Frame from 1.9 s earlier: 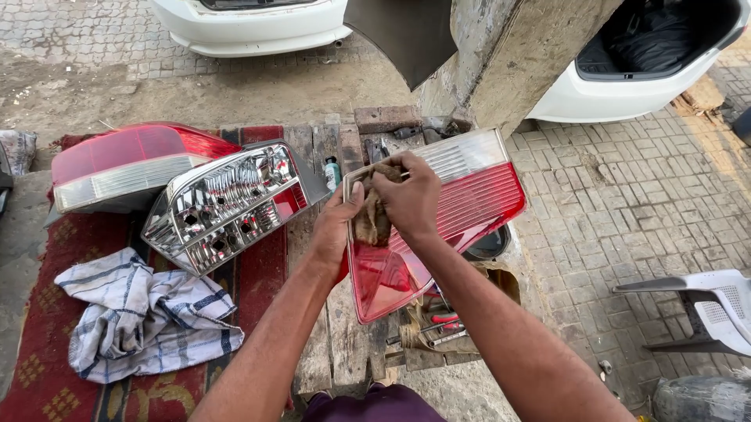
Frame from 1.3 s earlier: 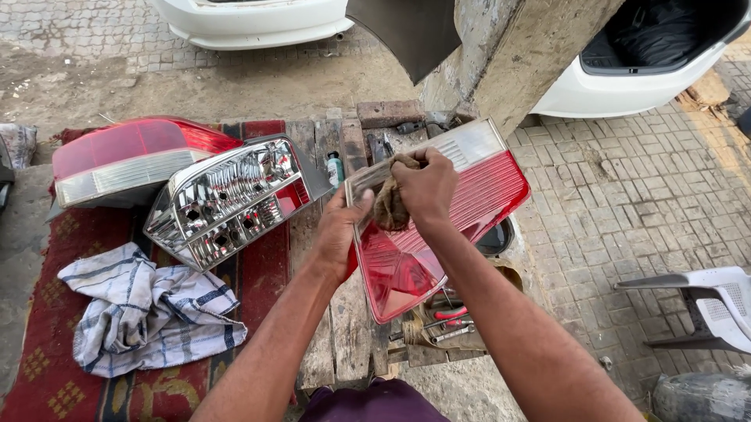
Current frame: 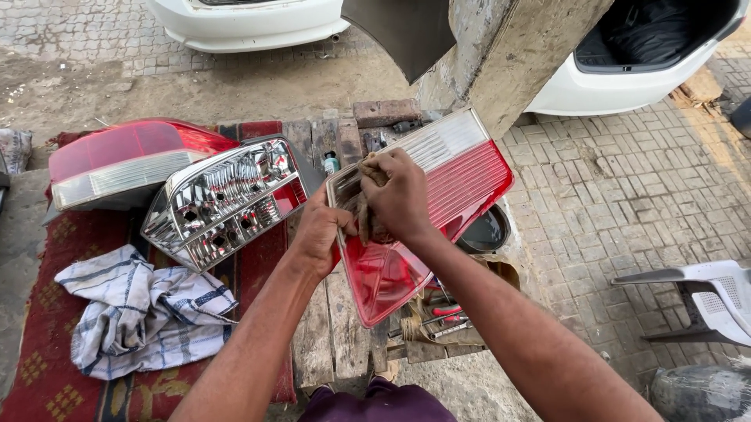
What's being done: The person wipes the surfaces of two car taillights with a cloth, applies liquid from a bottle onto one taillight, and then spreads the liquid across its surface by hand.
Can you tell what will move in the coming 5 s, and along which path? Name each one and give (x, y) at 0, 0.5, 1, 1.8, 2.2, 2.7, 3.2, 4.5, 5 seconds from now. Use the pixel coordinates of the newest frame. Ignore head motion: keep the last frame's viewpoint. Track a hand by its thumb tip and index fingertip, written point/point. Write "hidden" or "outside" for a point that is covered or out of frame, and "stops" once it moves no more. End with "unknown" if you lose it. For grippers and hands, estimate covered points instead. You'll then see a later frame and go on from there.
red and clear taillight lens: (413, 209) (408, 212) (413, 213) (422, 215) (424, 212) (427, 203) (427, 210) (407, 221) (393, 207)
brown rag: (371, 202) (417, 164) (443, 147) (437, 143) (419, 152) (355, 177) (398, 154) (471, 161) (497, 198)
left hand: (356, 242)/(357, 180) (352, 231)/(349, 171) (356, 234)/(356, 175) (365, 241)/(363, 185) (367, 240)/(368, 185) (359, 227)/(367, 176) (368, 230)/(367, 175) (364, 229)/(366, 167) (338, 214)/(330, 155)
right hand: (366, 181)/(365, 169) (413, 150)/(405, 141) (440, 153)/(437, 136) (434, 153)/(437, 139) (411, 159)/(410, 153) (355, 187)/(354, 182) (396, 164)/(396, 162) (477, 144)/(483, 133) (505, 173)/(500, 185)

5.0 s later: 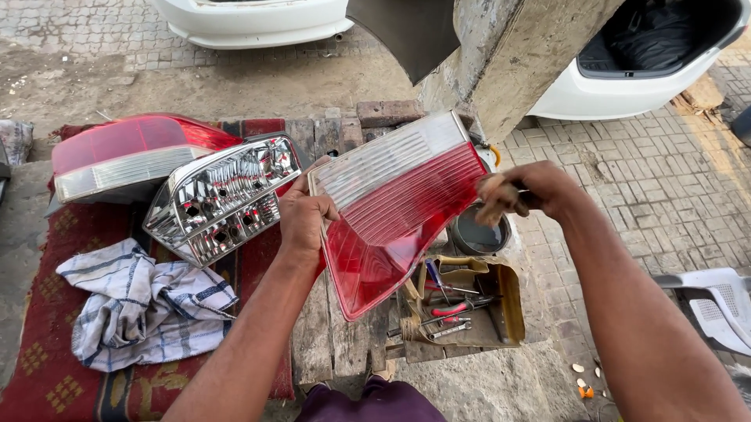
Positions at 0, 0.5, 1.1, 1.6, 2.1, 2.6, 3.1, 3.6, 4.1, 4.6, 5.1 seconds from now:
red and clear taillight lens: (393, 209) (405, 198) (447, 215) (427, 192) (433, 172) (439, 178) (444, 211) (432, 196) (427, 199) (428, 203) (433, 190)
brown rag: (498, 199) (477, 186) (442, 150) (465, 125) (358, 176) (383, 148) (396, 168) (420, 174) (415, 167) (408, 181) (406, 168)
left hand: (339, 215)/(331, 156) (349, 228)/(336, 177) (389, 161)/(359, 128) (343, 153)/(349, 168) (344, 144)/(359, 163) (320, 161)/(343, 181) (356, 178)/(370, 191) (340, 173)/(350, 180) (341, 180)/(350, 187) (353, 169)/(356, 180) (363, 166)/(369, 175)
right hand: (505, 175)/(500, 186) (496, 161)/(497, 166) (431, 129)/(410, 110) (465, 124)/(466, 109) (370, 199)/(351, 176) (368, 171)/(349, 159) (399, 180)/(384, 172) (422, 183)/(416, 172) (420, 179)/(406, 178) (411, 193)/(402, 188) (408, 177)/(395, 165)

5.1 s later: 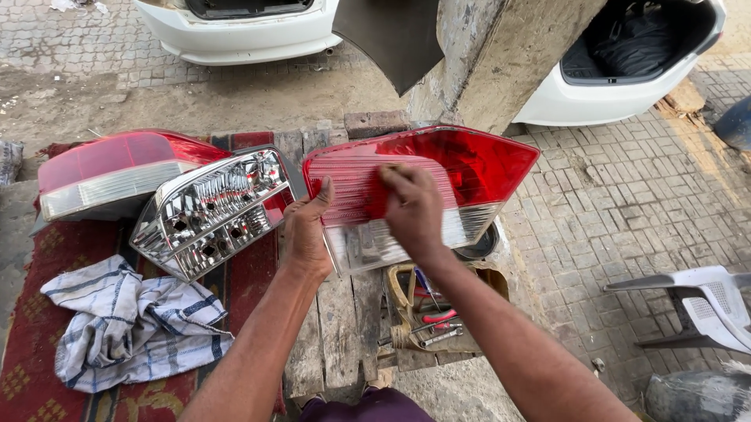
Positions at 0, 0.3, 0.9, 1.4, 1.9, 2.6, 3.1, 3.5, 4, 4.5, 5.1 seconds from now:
red and clear taillight lens: (413, 195) (419, 195) (434, 207) (392, 187) (358, 184) (356, 195) (343, 248) (335, 280) (310, 296) (303, 285) (303, 285)
brown rag: (390, 173) (434, 157) (408, 159) (423, 203) (515, 211) (517, 195) (515, 231) (503, 257) (487, 271) (466, 282) (471, 282)
left hand: (343, 172)/(350, 181) (331, 181)/(339, 184) (338, 173)/(351, 168) (275, 170)/(285, 167) (236, 155)/(251, 154) (241, 179)/(260, 179) (244, 224)/(253, 222) (236, 270)/(256, 272) (224, 288)/(228, 294) (276, 268)/(258, 260) (468, 204)/(468, 215)
right hand: (392, 182)/(379, 171) (434, 165)/(430, 155) (406, 177)/(399, 169) (426, 222)/(418, 217) (531, 194)/(524, 199) (528, 203)/(522, 209) (533, 218)/(531, 220) (517, 251)/(510, 248) (503, 268)/(499, 272) (488, 270)/(490, 259) (596, 167)/(564, 132)

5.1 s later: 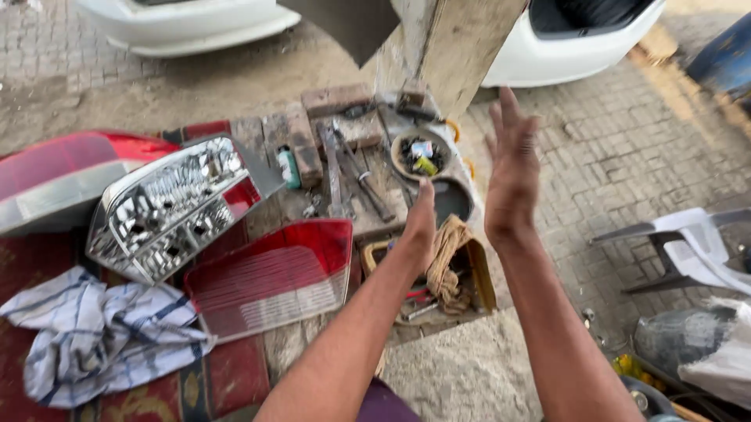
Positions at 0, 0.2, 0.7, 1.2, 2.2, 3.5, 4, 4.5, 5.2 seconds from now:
small teal bottle with black cap: (287, 168) (287, 168) (287, 168) (287, 168) hidden (252, 275) (276, 281) (291, 294) (287, 339)
left hand: (425, 178)/(430, 190) (430, 149)/(425, 147) (290, 222)/(293, 217) (171, 276)/(186, 271) (194, 267)/(206, 262) (224, 252)/(235, 253) (241, 252)/(247, 288) (149, 257)/(228, 251) (152, 325)/(148, 331)
right hand: (540, 122)/(510, 88) (453, 170)/(436, 186) (378, 215)/(373, 220) (333, 200)/(336, 198) (295, 189)/(274, 155) (248, 277)/(255, 281) (271, 284)/(271, 284) (294, 314)/(298, 288) (246, 334)/(254, 322)

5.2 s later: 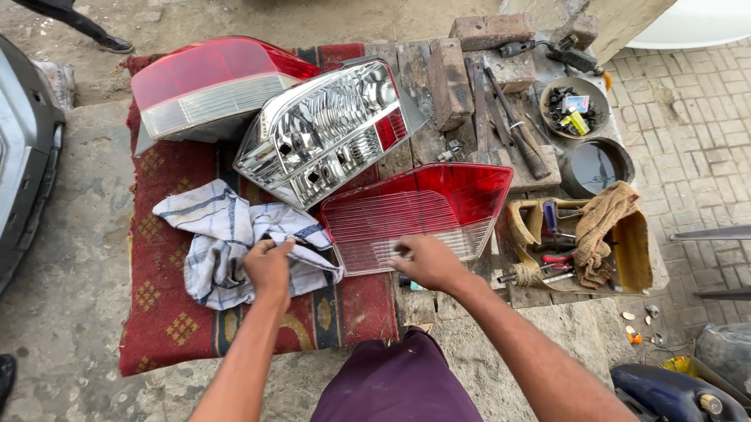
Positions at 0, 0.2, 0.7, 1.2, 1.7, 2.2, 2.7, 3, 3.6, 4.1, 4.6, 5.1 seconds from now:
red and clear taillight lens: (417, 218) (417, 218) (417, 218) (417, 218) (417, 218) (410, 216) (406, 215) (424, 192) (473, 156) (406, 138) (401, 142) (419, 138)
small teal bottle with black cap: (414, 284) (414, 284) (414, 284) (414, 284) (414, 284) (414, 284) (414, 284) (414, 284) (414, 284) (414, 284) (425, 259) (437, 256)
white cloth with blue checks: (237, 246) (248, 243) (261, 228) (240, 249) (215, 245) stops
left hand: (289, 241)/(285, 246) (280, 240)/(277, 244) (250, 205)/(266, 230) (242, 213)/(261, 242) (187, 219)/(137, 220) (340, 199)/(329, 203) (348, 208)/(309, 210) (334, 182)/(327, 195) (429, 157)/(427, 148) (354, 139)/(351, 123) (344, 149)/(355, 136) (360, 145)/(365, 131)
right hand: (392, 265)/(394, 254) (321, 236)/(312, 215) (242, 228)/(237, 236) (240, 202)/(255, 233) (343, 179)/(350, 189) (485, 185)/(509, 174) (487, 173)/(484, 173) (535, 122)/(515, 142) (576, 13)/(556, 37) (428, 252)/(430, 243) (433, 271)/(436, 268) (436, 269)/(442, 251)

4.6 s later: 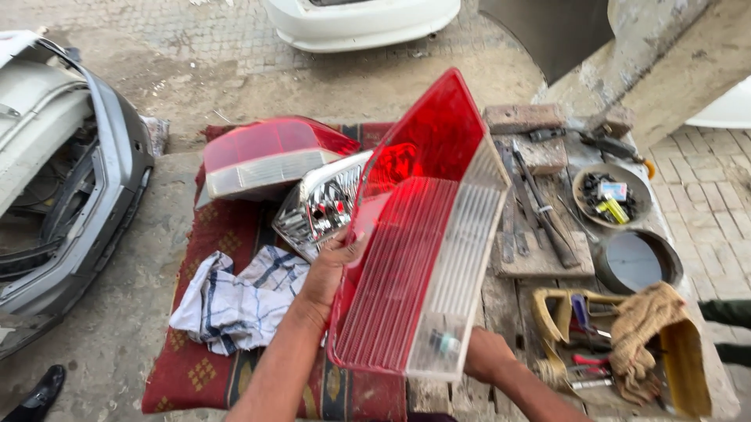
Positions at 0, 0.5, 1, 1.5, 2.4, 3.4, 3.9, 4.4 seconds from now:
red and clear taillight lens: (417, 240) (432, 237) (429, 277) (380, 337) (432, 321) stops
small teal bottle with black cap: (446, 343) (460, 342) (483, 333) (508, 323) (488, 299) (459, 312) (428, 328) (422, 327)
left hand: (367, 238)/(379, 225) (381, 236)/(391, 220) (384, 265)/(396, 250) (360, 313)/(365, 302) (462, 288)/(457, 264) (446, 318)/(445, 297) (412, 322)/(412, 313) (409, 321)/(406, 310)
right hand: (455, 357)/(459, 354) (458, 356)/(467, 336) (470, 353)/(477, 344) (492, 333)/(510, 329) (485, 324)/(487, 294) (466, 342)/(455, 329) (532, 250)/(566, 201) (542, 240)/(573, 197)

